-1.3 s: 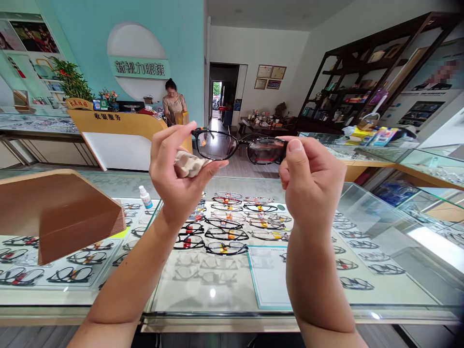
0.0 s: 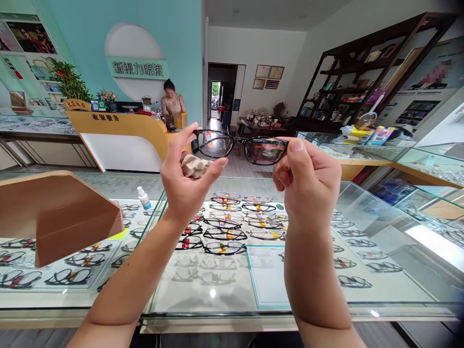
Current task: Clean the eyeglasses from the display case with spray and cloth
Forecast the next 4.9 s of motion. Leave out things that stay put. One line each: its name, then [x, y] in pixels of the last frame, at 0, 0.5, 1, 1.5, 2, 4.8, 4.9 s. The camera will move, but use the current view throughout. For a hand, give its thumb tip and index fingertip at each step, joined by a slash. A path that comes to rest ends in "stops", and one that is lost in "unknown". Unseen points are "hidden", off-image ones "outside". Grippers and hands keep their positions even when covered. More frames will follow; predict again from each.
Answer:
black-framed eyeglasses: [239, 147] [237, 149] [232, 152] [238, 182] [235, 184] [284, 254] [284, 254]
beige cleaning cloth: [194, 167] [193, 168] [194, 173] [199, 184] [199, 187] hidden hidden
left hand: [228, 166]/[199, 128] [228, 167]/[194, 130] [227, 167]/[193, 129] [226, 185]/[221, 140] [227, 188]/[224, 142] [268, 246]/[262, 243] [266, 238]/[262, 237]
right hand: [295, 137]/[267, 150] [285, 138]/[268, 166] [270, 142]/[261, 160] [241, 178]/[237, 192] [235, 176]/[241, 195] unknown

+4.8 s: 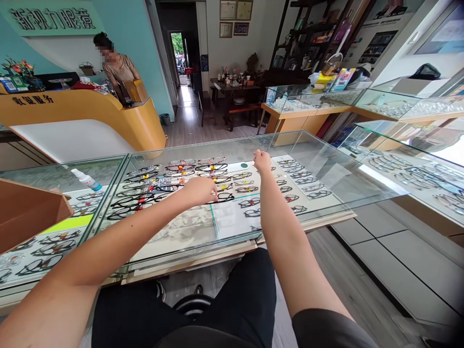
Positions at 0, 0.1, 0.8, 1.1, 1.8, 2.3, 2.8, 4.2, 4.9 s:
thin clear-rimmed eyeglasses: [221, 187] [221, 187] [221, 182] [203, 168] [137, 157] [152, 165] [159, 169] [157, 168] [171, 160]
beige cleaning cloth: hidden hidden hidden [142, 193] hidden [36, 189] [73, 190] [55, 185] [74, 183]
left hand: [215, 197]/[214, 197] [214, 191]/[213, 192] [217, 185]/[216, 185] [200, 169]/[194, 172] [124, 157]/[134, 162] [147, 171]/[151, 171] [154, 173]/[156, 174] [151, 174]/[148, 175] [135, 167]/[133, 164]

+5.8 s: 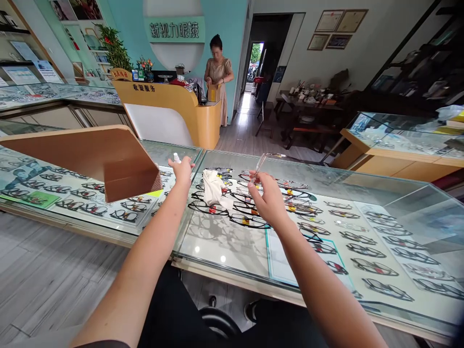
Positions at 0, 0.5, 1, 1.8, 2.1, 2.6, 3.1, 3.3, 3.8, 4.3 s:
thin clear-rimmed eyeglasses: [258, 171] [258, 171] [262, 170] [260, 171] [260, 172] [244, 179] [255, 175] stops
small white spray bottle: [178, 166] [179, 165] [216, 157] [232, 173] [235, 175] [230, 181] [234, 183] [232, 182] [184, 163] [185, 163]
left hand: [189, 158]/[170, 156] [190, 162]/[183, 160] [225, 156]/[223, 162] [234, 159]/[238, 175] [237, 166]/[241, 174] [234, 165]/[229, 182] [242, 175]/[232, 188] [234, 167]/[230, 181] [190, 165]/[186, 160] unknown
right hand: [249, 184]/[246, 176] [249, 184]/[247, 176] [253, 181]/[250, 177] [254, 179]/[247, 177] [254, 179]/[247, 177] [241, 188]/[233, 191] [252, 179]/[242, 180] [253, 178]/[243, 179] stops

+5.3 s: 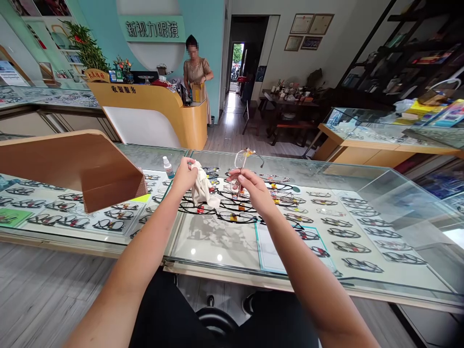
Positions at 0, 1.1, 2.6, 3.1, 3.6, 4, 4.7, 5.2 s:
thin clear-rimmed eyeglasses: [240, 170] [242, 169] [235, 172] [228, 176] stops
beige cleaning cloth: [202, 187] [221, 195] [219, 172] [226, 173] [227, 175] [226, 176] [230, 172] [227, 176]
left hand: [197, 171]/[194, 164] [225, 172]/[222, 170] [206, 156]/[199, 164] [219, 167]/[211, 174] [222, 167]/[213, 171] [228, 171]/[215, 165] [234, 179]/[225, 176] [237, 186]/[227, 181]
right hand: [236, 174]/[229, 175] [243, 174]/[232, 175] [230, 186]/[219, 187] [226, 184]/[218, 189] [224, 187]/[216, 195] [224, 189]/[216, 198] [226, 189]/[217, 201] [229, 184]/[222, 204]

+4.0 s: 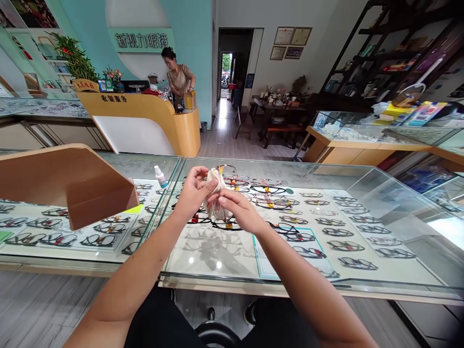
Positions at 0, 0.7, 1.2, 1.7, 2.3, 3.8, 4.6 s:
thin clear-rimmed eyeglasses: [218, 187] [218, 188] [218, 186] [221, 184] [227, 183] [218, 192] [223, 186]
beige cleaning cloth: [215, 189] [217, 184] [216, 186] [221, 195] [226, 193] [214, 199] [216, 191]
left hand: [220, 179]/[207, 173] [225, 188]/[218, 184] [230, 194]/[220, 189] [232, 201]/[223, 200] [223, 188]/[220, 189] [219, 178]/[211, 190] [221, 183]/[220, 181]
right hand: [217, 197]/[209, 206] [218, 197]/[210, 210] [221, 192]/[215, 213] [224, 188]/[220, 212] [232, 182]/[229, 206] [218, 196]/[213, 216] [226, 187]/[219, 205]

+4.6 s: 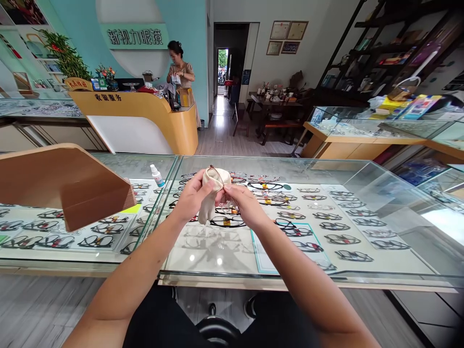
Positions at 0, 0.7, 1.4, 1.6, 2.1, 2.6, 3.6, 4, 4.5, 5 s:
thin clear-rimmed eyeglasses: [220, 184] [214, 186] [214, 187] [213, 186] [214, 184] [218, 184] [218, 183] [214, 184] [228, 175] [232, 173]
beige cleaning cloth: [212, 189] [214, 194] [212, 196] [212, 198] [211, 198] [215, 193] [218, 193] [215, 197] [215, 189] [223, 203]
left hand: [217, 180]/[217, 179] [217, 178]/[209, 187] [222, 182]/[210, 187] [216, 176]/[209, 187] [219, 181]/[208, 187] [225, 187]/[216, 182] [214, 176]/[215, 187] [217, 177]/[211, 189] [208, 171]/[215, 177] [224, 185]/[226, 200]
right hand: [222, 184]/[216, 203] [217, 190]/[213, 211] [219, 190]/[216, 209] [221, 188]/[218, 206] [219, 190]/[217, 210] [221, 187]/[218, 205] [223, 186]/[220, 206] [218, 191]/[214, 210] [233, 178]/[222, 194] [238, 174]/[221, 185]

